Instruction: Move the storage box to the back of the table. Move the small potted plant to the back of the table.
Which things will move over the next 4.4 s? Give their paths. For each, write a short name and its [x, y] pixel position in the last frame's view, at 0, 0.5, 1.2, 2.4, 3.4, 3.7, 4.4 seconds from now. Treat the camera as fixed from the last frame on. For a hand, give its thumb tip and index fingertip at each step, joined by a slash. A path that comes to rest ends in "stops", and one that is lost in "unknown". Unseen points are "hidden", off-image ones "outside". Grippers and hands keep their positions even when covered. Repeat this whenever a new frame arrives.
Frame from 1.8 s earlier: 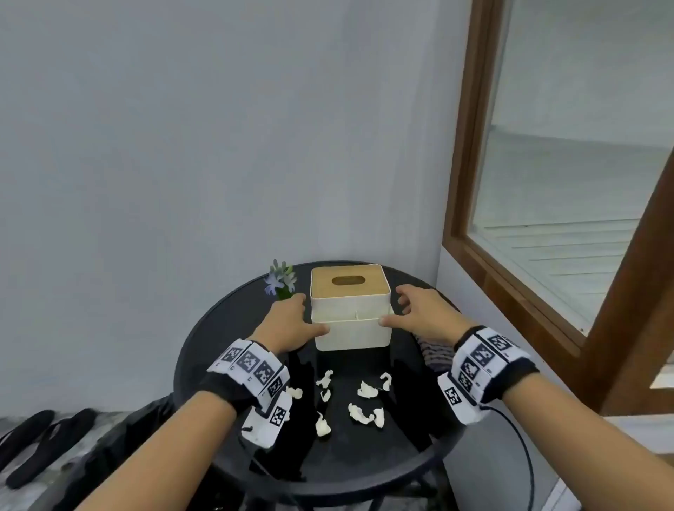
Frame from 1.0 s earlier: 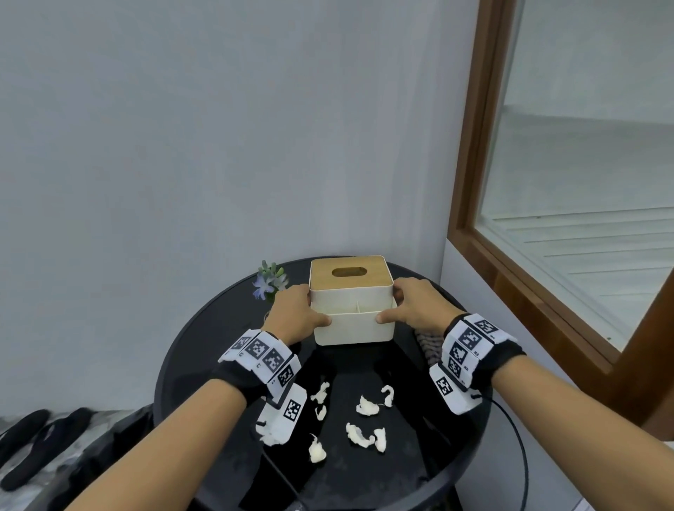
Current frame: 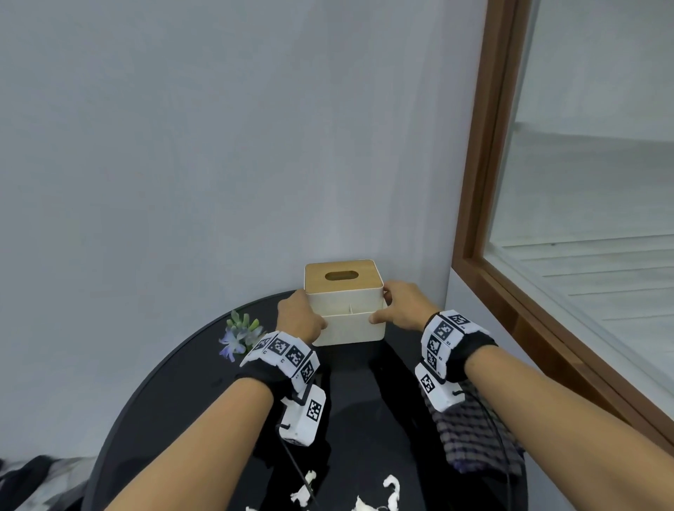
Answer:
small potted plant with blue flowers: [241, 341] [241, 341] [241, 341] [241, 341] [256, 351] [258, 339] [272, 300]
left hand: [323, 321]/[311, 302] [324, 317]/[312, 299] [325, 320]/[312, 300] [287, 437]/[260, 389] [274, 394]/[255, 379] [275, 381]/[257, 367] [287, 333]/[269, 318]
right hand: [369, 319]/[377, 298] [370, 316]/[378, 293] [374, 317]/[377, 296] [326, 410]/[343, 365] [320, 427]/[339, 381] [314, 427]/[332, 378] [306, 402]/[324, 355]

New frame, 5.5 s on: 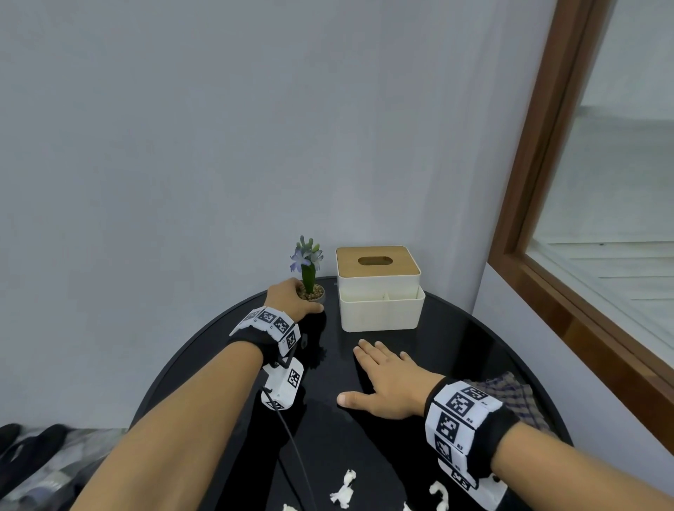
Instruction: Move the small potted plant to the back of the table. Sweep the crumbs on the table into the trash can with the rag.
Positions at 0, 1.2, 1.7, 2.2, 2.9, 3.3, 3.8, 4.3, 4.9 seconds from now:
grey checkered rag: [513, 397] [513, 397] [513, 397] [491, 397] [451, 444] [372, 479] [409, 444] [424, 490] [400, 487]
bunch of white paper crumbs: [363, 495] [363, 495] [363, 495] [363, 495] [363, 495] outside outside stops
left hand: [322, 305]/[305, 292] [283, 372]/[262, 343] outside/[230, 487] outside outside outside outside stops
right hand: [340, 398]/[356, 346] [378, 396]/[386, 354] [462, 473]/[457, 424] [485, 451]/[495, 412] outside/[461, 465] outside [452, 500]/[434, 496] outside outside

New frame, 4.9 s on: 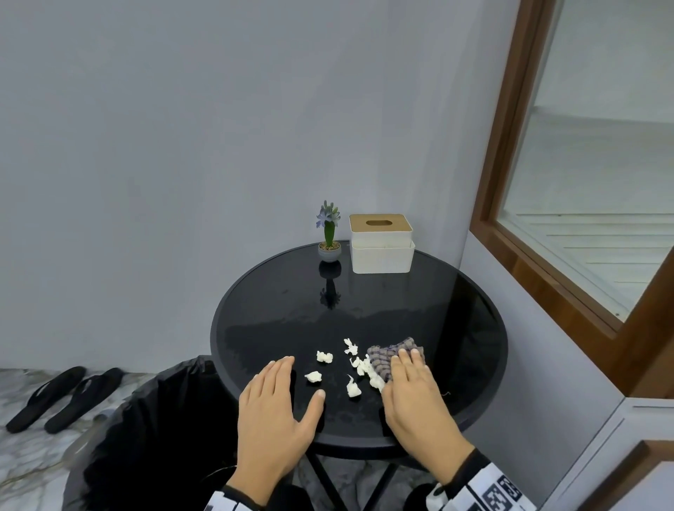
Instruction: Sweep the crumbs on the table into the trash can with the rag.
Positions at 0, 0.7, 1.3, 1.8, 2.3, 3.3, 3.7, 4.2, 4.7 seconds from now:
grey checkered rag: [392, 357] [347, 344] [348, 322] [329, 341] [363, 350] [299, 335] [289, 325] [287, 333] [254, 331]
bunch of white paper crumbs: [349, 369] [322, 367] [325, 366] [323, 371] [324, 370] [265, 353] [265, 356] [263, 355] [235, 357]
left hand: [320, 396]/[296, 362] [319, 395]/[296, 363] [320, 396]/[295, 360] [311, 407]/[287, 365] [278, 397]/[255, 357] [255, 403]/[229, 359] [240, 389]/[222, 352] [219, 390]/[204, 354] [181, 389]/[170, 361]
right hand: [389, 395]/[398, 387] [346, 361]/[344, 353] [355, 327]/[356, 332] [346, 340]/[336, 348] [364, 378]/[363, 372] [270, 355]/[281, 340] [284, 334]/[285, 344] [267, 355]/[281, 333] [228, 357]/[243, 336]

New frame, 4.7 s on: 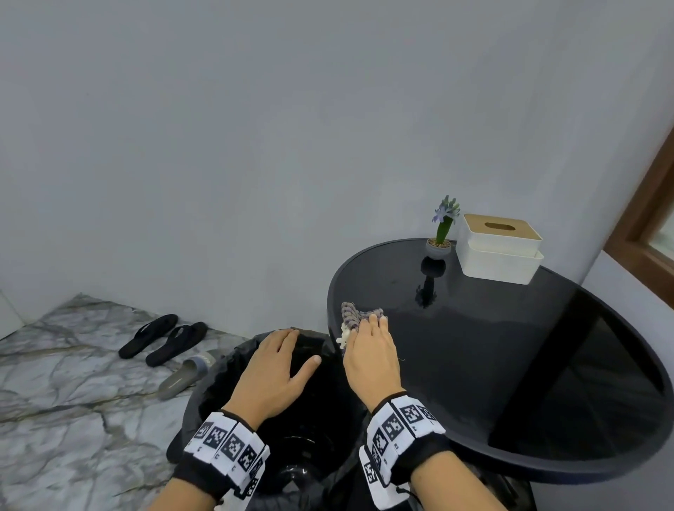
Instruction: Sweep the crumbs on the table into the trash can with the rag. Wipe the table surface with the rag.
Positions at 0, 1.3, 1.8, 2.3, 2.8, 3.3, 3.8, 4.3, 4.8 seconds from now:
grey checkered rag: [358, 315] [343, 316] [341, 319] [358, 333] [362, 313] [369, 338] [364, 317] [404, 378] [409, 373]
bunch of white paper crumbs: [343, 336] [304, 474] stops
left hand: [316, 357]/[297, 327] [320, 347]/[302, 324] [321, 342]/[308, 320] [334, 338]/[329, 313] [338, 339]/[335, 315] [338, 336]/[332, 314] [337, 337]/[333, 315] [339, 335]/[335, 317] [349, 336]/[335, 317]
right hand: [354, 335]/[365, 318] [341, 328]/[345, 321] [343, 338]/[344, 312] [361, 357]/[364, 328] [360, 330]/[366, 308] [374, 357]/[376, 328] [369, 337]/[365, 312] [423, 409]/[403, 369] [425, 407]/[407, 369]

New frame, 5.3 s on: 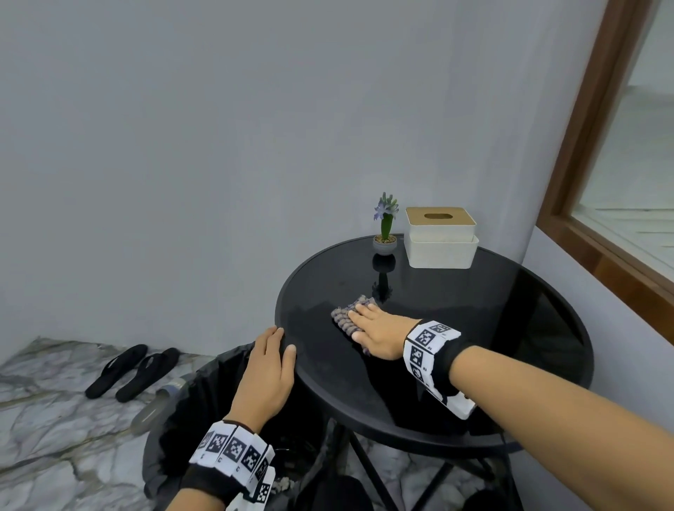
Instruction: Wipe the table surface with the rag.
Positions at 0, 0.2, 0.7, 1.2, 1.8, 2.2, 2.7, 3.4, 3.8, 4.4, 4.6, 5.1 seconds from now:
grey checkered rag: [352, 317] [350, 326] [361, 342] [353, 357] [458, 348] [412, 337] [481, 334] [490, 389] [495, 381] [547, 356] [563, 329] [507, 317]
left hand: [291, 346]/[280, 327] [293, 344]/[283, 325] [316, 349]/[301, 323] [314, 347]/[302, 325] [346, 339]/[335, 317] [350, 342]/[338, 321] [354, 346]/[341, 323] [353, 347]/[340, 324] [379, 353]/[366, 327] [389, 354]/[376, 326] [391, 354]/[376, 327] [400, 361]/[380, 330]
right hand: [355, 334]/[353, 311] [354, 344]/[352, 319] [367, 362]/[362, 330] [356, 379]/[349, 345] [439, 364]/[446, 336] [389, 354]/[396, 325] [449, 344]/[459, 321] [448, 407]/[433, 360] [446, 389]/[448, 359] [508, 378]/[497, 344] [528, 347]/[521, 321] [467, 339]/[465, 314]

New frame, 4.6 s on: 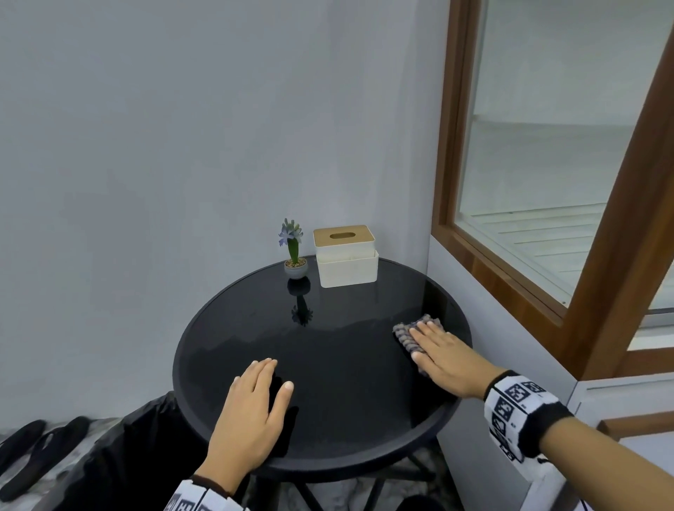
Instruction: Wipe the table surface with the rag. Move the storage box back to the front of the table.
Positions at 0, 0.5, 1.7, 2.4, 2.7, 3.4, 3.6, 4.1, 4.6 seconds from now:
white storage box with wooden lid: [345, 256] [345, 256] [345, 256] [345, 256] [345, 256] [345, 256] [345, 256] [346, 258] [356, 278]
grey checkered rag: [415, 335] [367, 334] [414, 317] stops
left hand: [286, 385]/[275, 358] [292, 390]/[281, 360] [292, 391]/[280, 358] [287, 383]/[277, 354] [296, 364]/[280, 333] [333, 275]/[310, 262] [333, 268]/[319, 267] [334, 269]/[324, 263] [338, 292]/[329, 283]
right hand: [416, 352]/[412, 327] [364, 354]/[364, 329] [410, 332]/[413, 310] [413, 332]/[417, 309] [404, 330]/[413, 304] [368, 268]/[380, 255] [363, 262]/[374, 255] [366, 264]/[371, 260] [379, 287]/[388, 281]

